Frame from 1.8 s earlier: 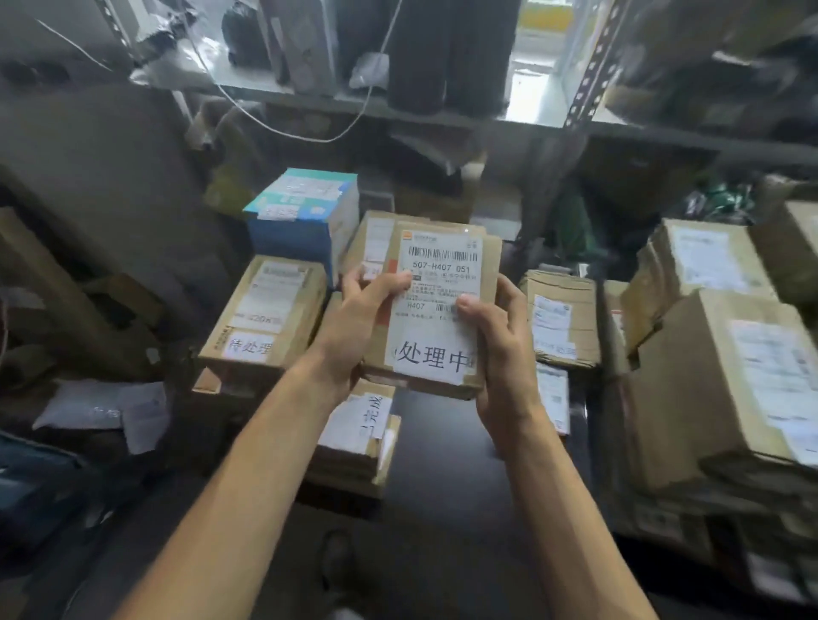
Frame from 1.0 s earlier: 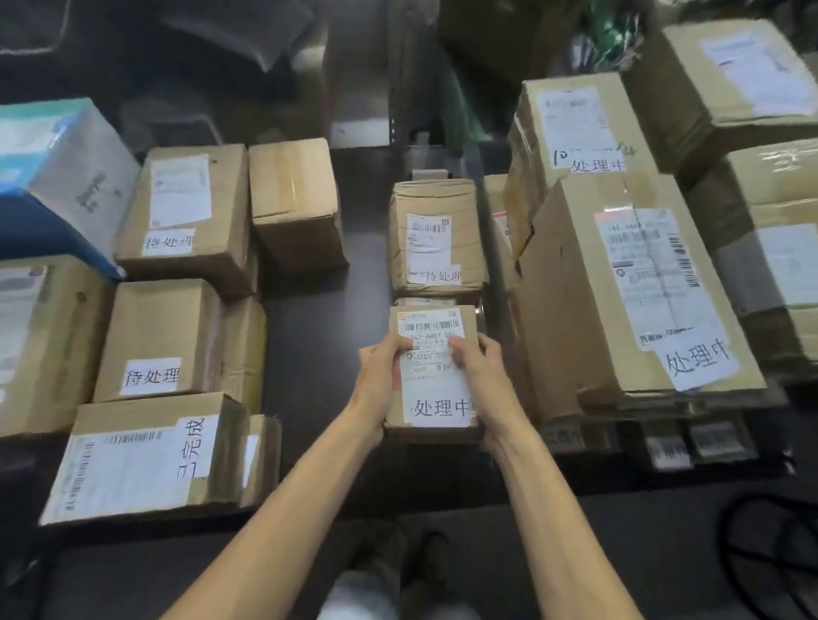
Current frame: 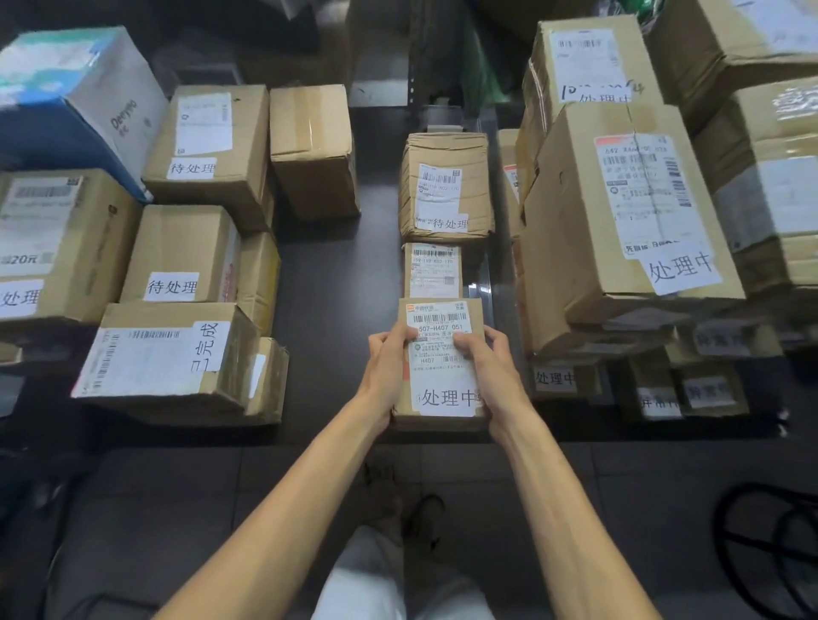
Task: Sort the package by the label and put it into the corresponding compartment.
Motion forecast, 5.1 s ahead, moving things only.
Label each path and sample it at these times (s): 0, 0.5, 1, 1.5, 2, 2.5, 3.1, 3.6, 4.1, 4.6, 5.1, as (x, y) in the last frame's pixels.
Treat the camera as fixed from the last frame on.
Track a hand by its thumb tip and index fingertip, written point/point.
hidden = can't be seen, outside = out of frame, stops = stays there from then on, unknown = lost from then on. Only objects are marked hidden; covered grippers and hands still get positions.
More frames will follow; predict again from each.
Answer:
cardboard box with 20元 and 待处理 labels: (54, 249) (54, 249) (54, 249) (54, 249) (78, 258) (69, 256) (189, 247) (415, 231) (450, 180) (464, 171) (454, 147)
left hand: (420, 326)/(412, 338) (406, 329)/(404, 340) (365, 297)/(389, 301) outside outside outside/(4, 226) (100, 220)/(137, 217) (371, 191)/(382, 196) (414, 148)/(406, 154) (431, 135)/(426, 149) (403, 120)/(394, 115)
right hand: (454, 335)/(469, 327) (446, 357)/(446, 342) (444, 297)/(461, 275) outside (14, 220)/(82, 189) outside/(53, 200) (113, 203)/(152, 189) (450, 223)/(444, 188) (471, 157)/(464, 147) (488, 159)/(489, 136) (448, 124)/(457, 98)

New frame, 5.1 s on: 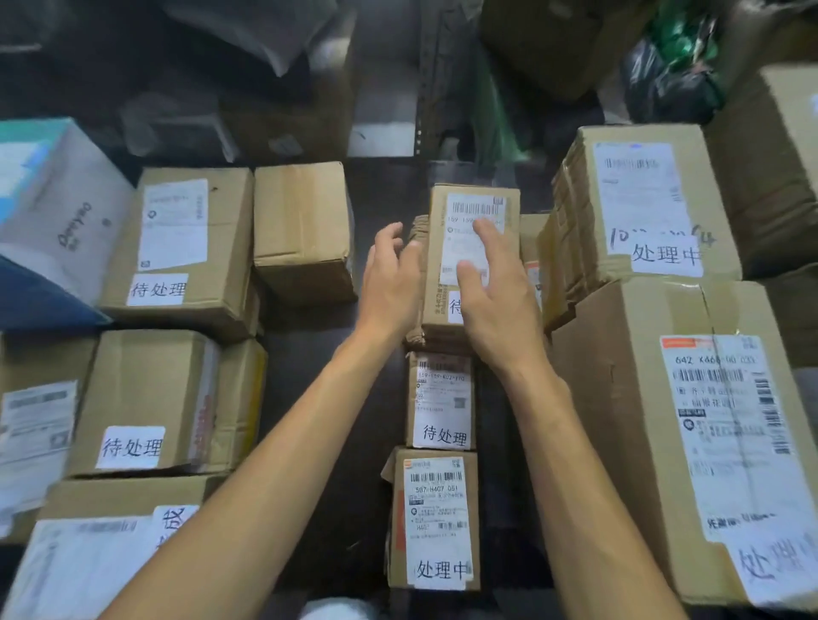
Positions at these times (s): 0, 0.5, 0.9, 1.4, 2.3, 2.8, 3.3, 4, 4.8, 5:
teal and blue box labeled 待处理: (54, 224) (54, 224) (54, 224) (54, 224) outside outside (175, 258) (440, 402) (461, 409) (460, 398)
left hand: (412, 240)/(402, 221) (194, 246)/(233, 239) (98, 233)/(137, 231) outside outside outside outside/(111, 294) (388, 480)/(395, 418) (420, 469)/(408, 410) (413, 460)/(405, 402)
right hand: (467, 260)/(478, 221) (295, 258)/(272, 234) (150, 270)/(154, 234) (8, 197)/(52, 175) outside/(0, 229) outside (224, 393)/(240, 335) (511, 505)/(516, 491) (522, 478)/(519, 481) (519, 471)/(514, 468)

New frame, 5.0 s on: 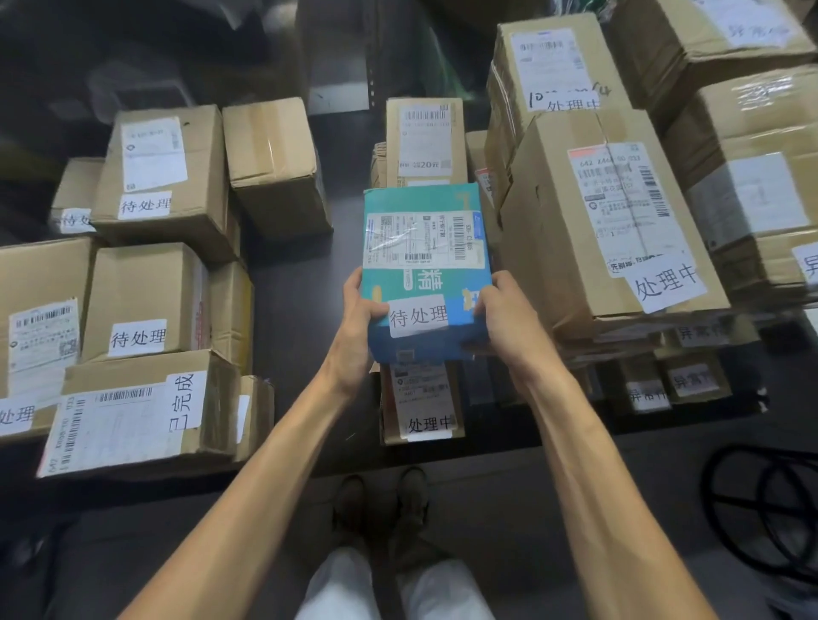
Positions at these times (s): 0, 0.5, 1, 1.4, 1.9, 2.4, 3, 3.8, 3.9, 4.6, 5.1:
small cardboard box labeled 处理中: (422, 401) (422, 401) (422, 401) (423, 403) (425, 414) (422, 421) (424, 430) (410, 449) (408, 445) (380, 476) (533, 351)
left hand: (388, 302)/(379, 273) (355, 297)/(369, 284) (378, 351)/(408, 369) (409, 338)/(407, 346) (405, 358)/(391, 348) (435, 399)/(384, 373) (428, 436)/(400, 402) (414, 442)/(383, 411) (408, 439)/(382, 409) (361, 476)/(377, 471) (521, 262)/(528, 250)
right hand: (478, 301)/(474, 296) (477, 303)/(463, 304) (496, 343)/(465, 355) (477, 333)/(455, 342) (453, 346)/(435, 359) (449, 367)/(444, 365) (438, 369)/(419, 404) (417, 392)/(412, 426) (412, 396)/(411, 421) (376, 441)/(385, 392) (677, 283)/(599, 210)

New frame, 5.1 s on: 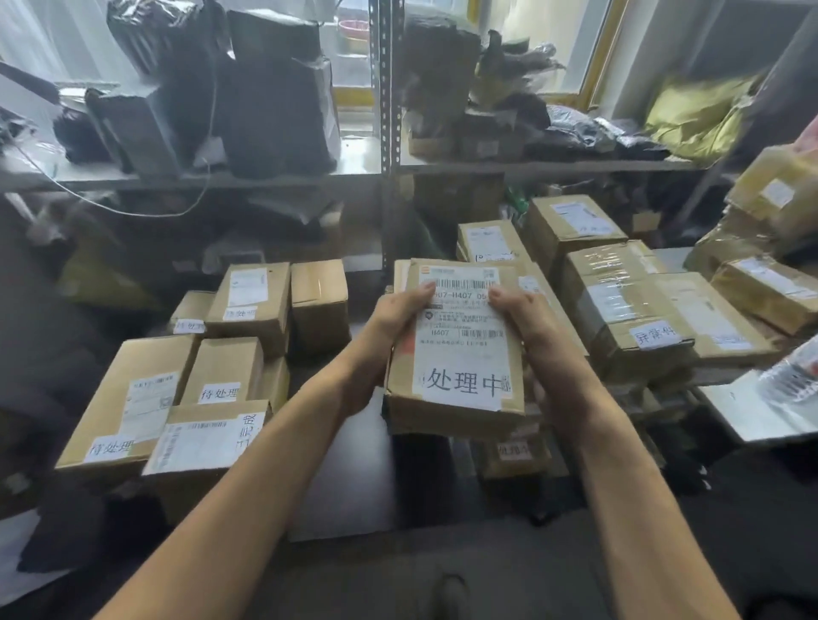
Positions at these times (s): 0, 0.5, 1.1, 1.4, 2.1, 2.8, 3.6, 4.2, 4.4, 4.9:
small cardboard box labeled 处理中: (458, 343) (514, 214) (501, 221) (508, 226) (505, 220) stops
teal and blue box labeled 待处理: (424, 358) (424, 358) (424, 358) (424, 358) (424, 358) (419, 363) (393, 425) (389, 441) (392, 442) (393, 463)
left hand: (440, 291)/(452, 300) (479, 189)/(509, 201) (475, 203)/(493, 210) (484, 190)/(485, 212) (396, 256)/(403, 260) (402, 335)/(406, 343) (349, 415)/(376, 407) (385, 452)/(401, 444) (392, 450)/(409, 441) (398, 471)/(415, 461)
right hand: (485, 292)/(484, 290) (536, 188)/(519, 201) (516, 202)/(510, 198) (522, 205)/(518, 210) (427, 234)/(431, 219) (410, 339)/(435, 312) (365, 385)/(380, 350) (354, 385)/(358, 387) (350, 391)/(357, 395) (351, 402)/(370, 423)

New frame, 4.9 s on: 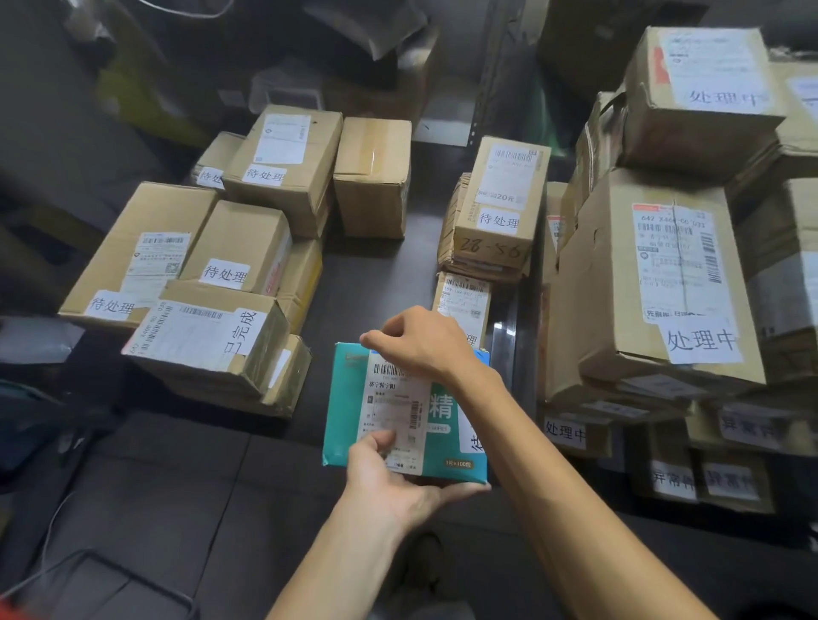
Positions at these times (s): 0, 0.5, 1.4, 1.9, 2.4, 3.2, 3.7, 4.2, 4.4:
teal and blue box labeled 待处理: (406, 412) (455, 381) (459, 378) (467, 387) stops
cardboard box labeled 已完成: (204, 336) (204, 336) (204, 336) (204, 336) (227, 349) (263, 326) (549, 190) outside outside
left hand: (408, 430)/(432, 421) (448, 392)/(482, 388) (424, 414)/(453, 427) (191, 298)/(210, 293) (195, 288)/(200, 264) (169, 208)/(189, 195) (589, 195)/(540, 179) outside outside
right hand: (368, 331)/(387, 363) (422, 336)/(433, 332) (414, 340)/(420, 320) (257, 289)/(259, 292) (221, 318)/(249, 262) (289, 311)/(298, 346) (634, 266)/(567, 270) outside outside

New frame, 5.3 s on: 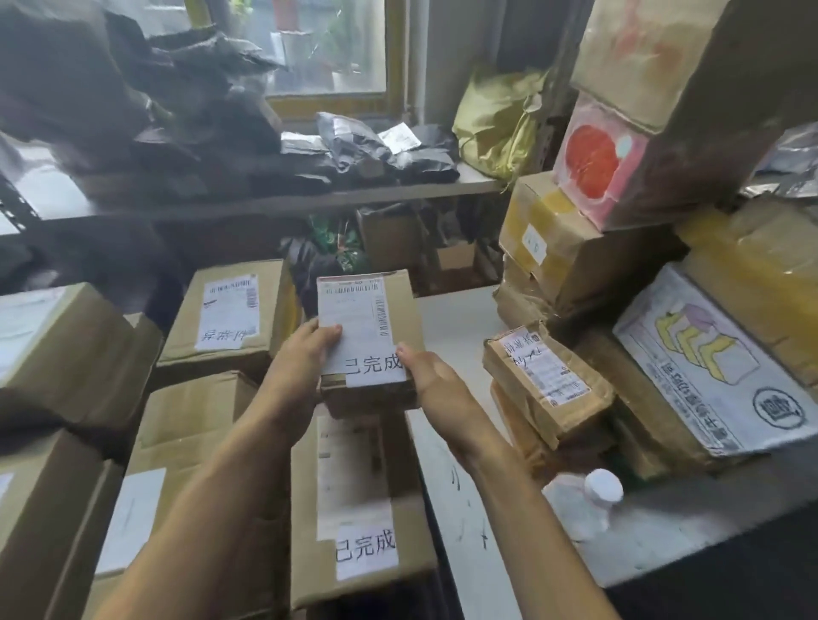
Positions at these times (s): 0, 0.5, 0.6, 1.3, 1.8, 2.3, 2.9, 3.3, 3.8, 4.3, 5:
cardboard box labeled 已完成: (368, 335) (334, 325) (336, 324) (318, 328) stops
left hand: (340, 330)/(355, 324) (329, 325)/(308, 300) (337, 323)/(310, 309) (178, 491)/(211, 456) outside outside outside outside outside outside outside
right hand: (402, 341)/(388, 357) (352, 326)/(355, 318) (352, 331)/(356, 323) (279, 443)/(270, 417) outside outside outside outside outside outside outside

